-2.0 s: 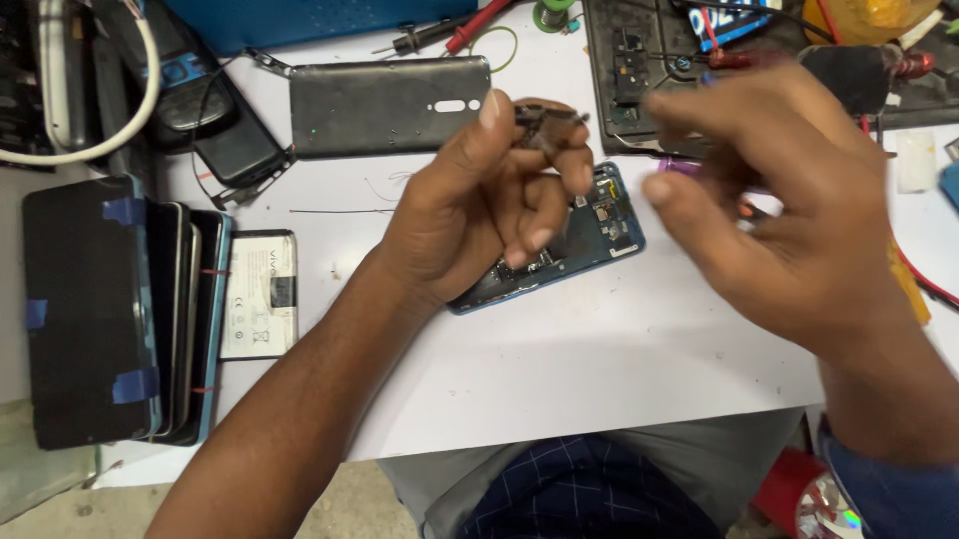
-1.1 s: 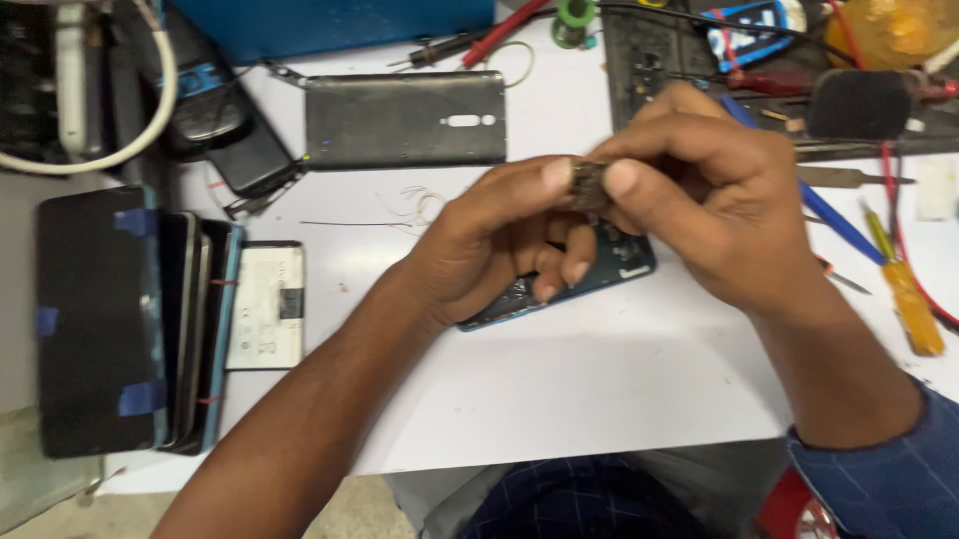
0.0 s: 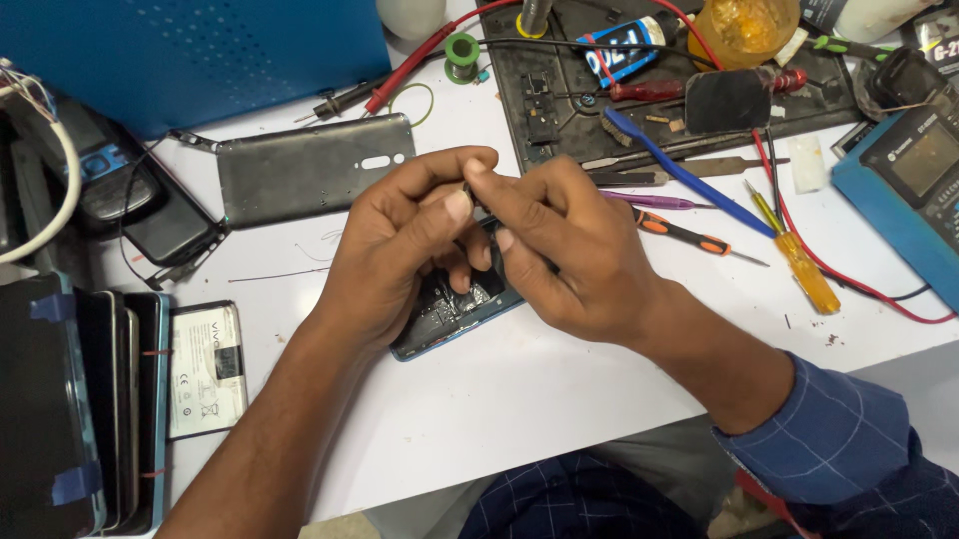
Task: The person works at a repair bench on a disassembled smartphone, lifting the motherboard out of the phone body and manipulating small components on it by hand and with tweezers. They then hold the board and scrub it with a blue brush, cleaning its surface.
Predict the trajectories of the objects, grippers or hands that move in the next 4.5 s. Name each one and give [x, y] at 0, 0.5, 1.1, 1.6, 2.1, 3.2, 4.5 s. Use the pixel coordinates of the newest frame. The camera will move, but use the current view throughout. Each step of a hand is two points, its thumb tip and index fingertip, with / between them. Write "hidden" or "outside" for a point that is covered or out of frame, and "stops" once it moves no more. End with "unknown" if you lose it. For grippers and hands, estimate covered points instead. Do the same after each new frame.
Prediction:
small black circuit board: [469, 196] [469, 179] [480, 157] [483, 147] [481, 146] [567, 257] hidden
blue and white glue tube: [622, 49] [622, 49] [622, 49] [609, 43] [597, 37] [624, 44] [624, 44]
left hand: [462, 199]/[492, 163] [465, 195]/[491, 153] [471, 173]/[484, 133] [480, 164]/[492, 123] [480, 171]/[489, 125] [574, 283]/[587, 237] outside
right hand: [509, 233]/[478, 171] [517, 235]/[484, 173] [561, 66]/[555, 43] [532, 60]/[525, 36] outside [623, 192]/[617, 189] outside

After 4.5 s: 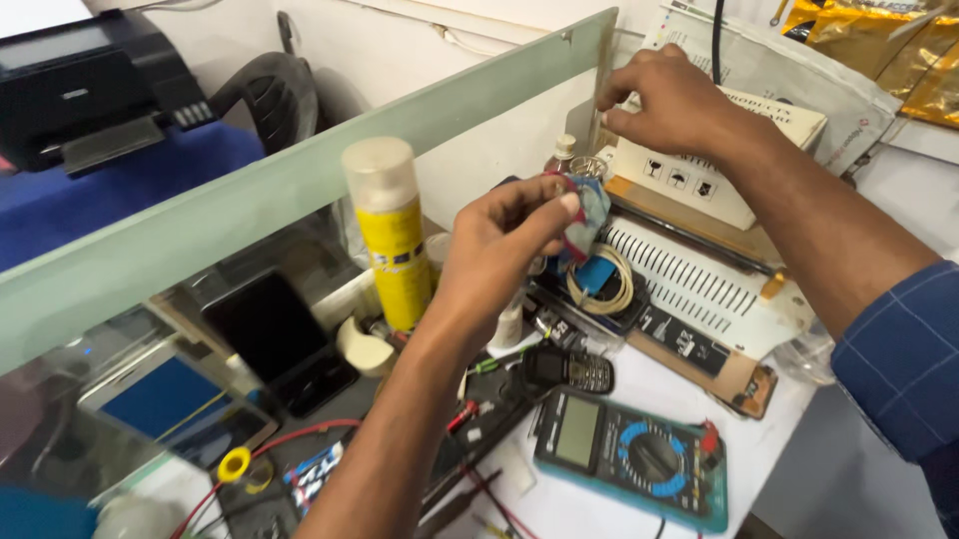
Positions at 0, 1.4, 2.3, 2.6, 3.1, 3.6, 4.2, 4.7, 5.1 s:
left hand: [593, 179]/[594, 169] [593, 160]/[601, 170] outside outside outside outside outside outside outside
right hand: [528, 115]/[523, 87] [528, 166]/[536, 158] outside outside outside outside outside outside outside

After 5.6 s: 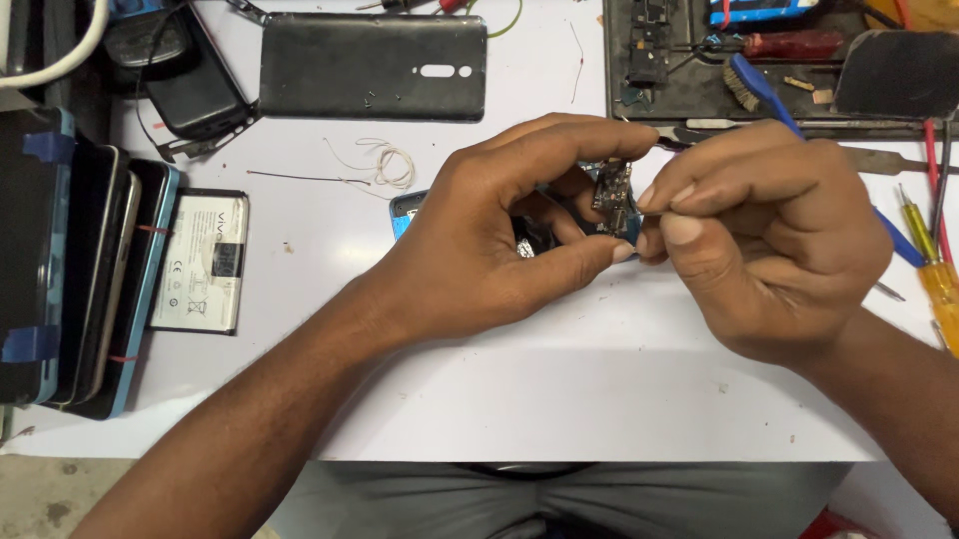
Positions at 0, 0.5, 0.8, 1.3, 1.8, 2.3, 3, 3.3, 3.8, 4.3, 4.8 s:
small black circuit board: [613, 193] [612, 195] [612, 196] [610, 202] [605, 194] [607, 195] [600, 201] [596, 203] [602, 193] [603, 196] [599, 205]
thin metal pin: [641, 213] [637, 207] [638, 210] [637, 210] [630, 200] [630, 201] [623, 208] [617, 214] hidden hidden hidden
right hand: [679, 218]/[702, 186] [677, 213]/[707, 181] [675, 216]/[706, 182] [664, 215]/[683, 188] [670, 196]/[653, 197] [675, 196]/[658, 191] [655, 190]/[635, 195] [643, 194]/[626, 206] [672, 184]/[652, 183] [658, 199]/[645, 195] [637, 203]/[633, 213]

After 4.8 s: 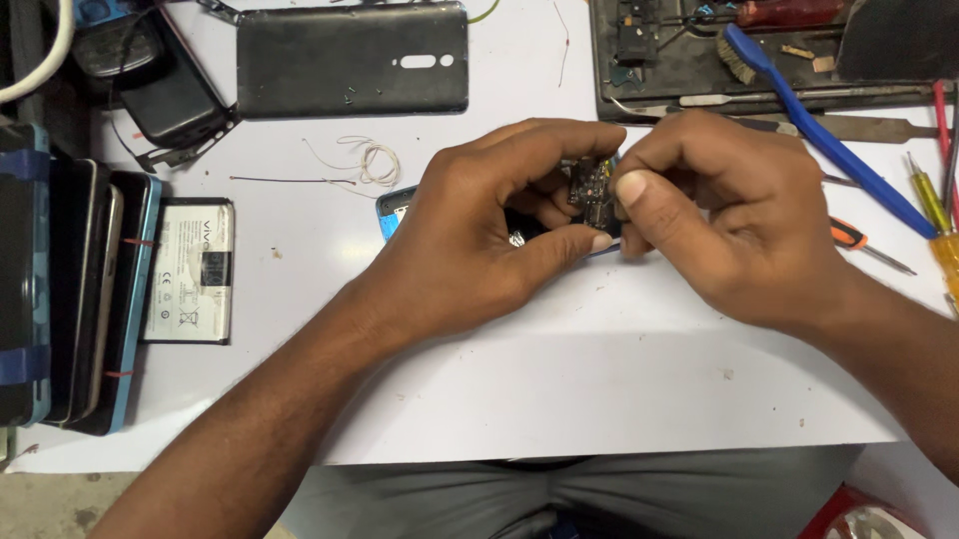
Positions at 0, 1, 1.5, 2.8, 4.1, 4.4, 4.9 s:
small black circuit board: [592, 192] [589, 193] [611, 196] [596, 191] [552, 128] [544, 114] [542, 110]
thin metal pin: hidden [604, 248] hidden hidden [616, 196] [611, 189] [617, 188]
left hand: [598, 247]/[619, 136] [594, 245]/[620, 137] [599, 255]/[633, 138] [599, 251]/[624, 148] [571, 177]/[545, 65] [567, 163]/[535, 44] [572, 158]/[540, 39]
right hand: [632, 188]/[629, 198] [632, 197]/[624, 222] [667, 183]/[662, 190] [632, 187]/[627, 198] [659, 141]/[658, 129] [635, 212]/[638, 184] [643, 215]/[631, 180]

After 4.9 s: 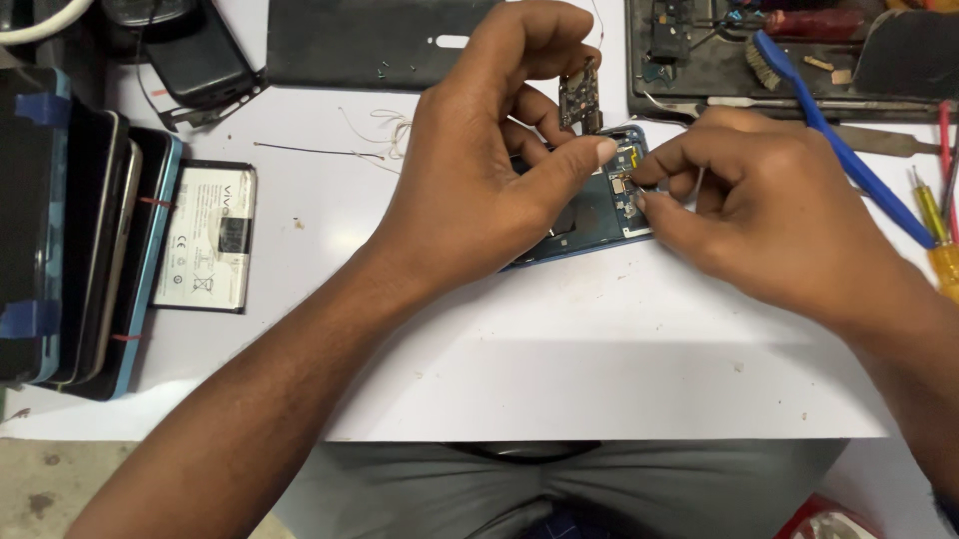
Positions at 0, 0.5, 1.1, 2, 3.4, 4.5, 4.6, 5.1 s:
small black circuit board: [578, 96] [588, 96] [595, 102] [629, 154] [623, 171] stops
thin metal pin: [634, 183] hidden hidden [683, 156] [639, 177] [627, 203] [638, 187] [637, 186]
left hand: [603, 146]/[584, 25] [611, 143]/[591, 5] [611, 149]/[596, 29] [632, 204]/[660, 101] [626, 225]/[649, 113] [618, 222]/[638, 100] stops
right hand: [658, 211]/[647, 177] [664, 206]/[670, 190] [695, 153]/[693, 163] [731, 130]/[707, 124] [680, 159]/[654, 160] [653, 175]/[639, 200] [664, 164]/[648, 189] [661, 167]/[654, 187]

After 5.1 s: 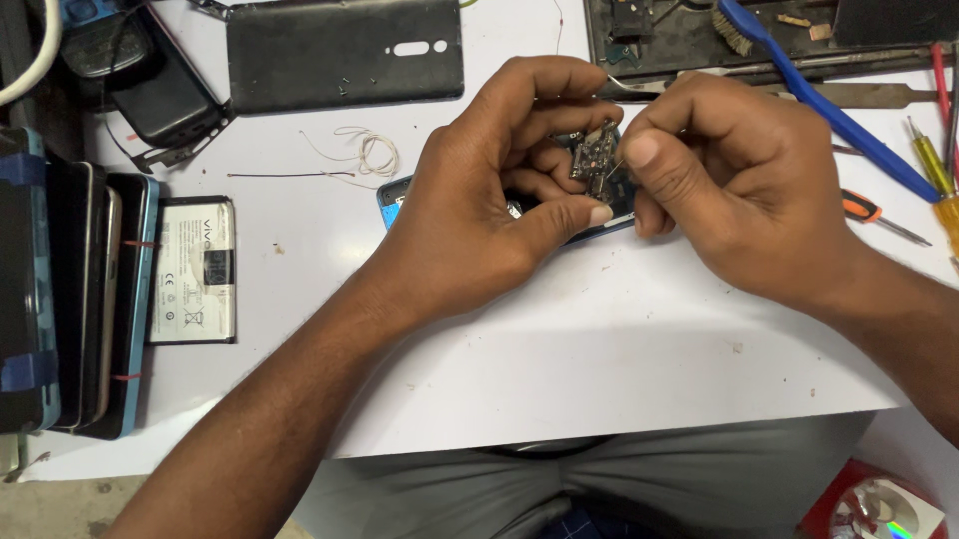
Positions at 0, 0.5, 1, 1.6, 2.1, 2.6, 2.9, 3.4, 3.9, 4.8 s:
thin metal pin: [614, 171] [610, 190] [620, 170] [620, 173] [619, 172] [624, 172] [622, 175] [617, 179] [613, 183] hidden
right hand: [637, 149]/[635, 169] [630, 159]/[625, 188] [647, 148]/[645, 170] [650, 147]/[651, 167] [641, 152]/[650, 166] [649, 153]/[662, 167] [643, 157]/[657, 169] [626, 168]/[629, 191] [632, 162]/[634, 189] [629, 166]/[641, 186]

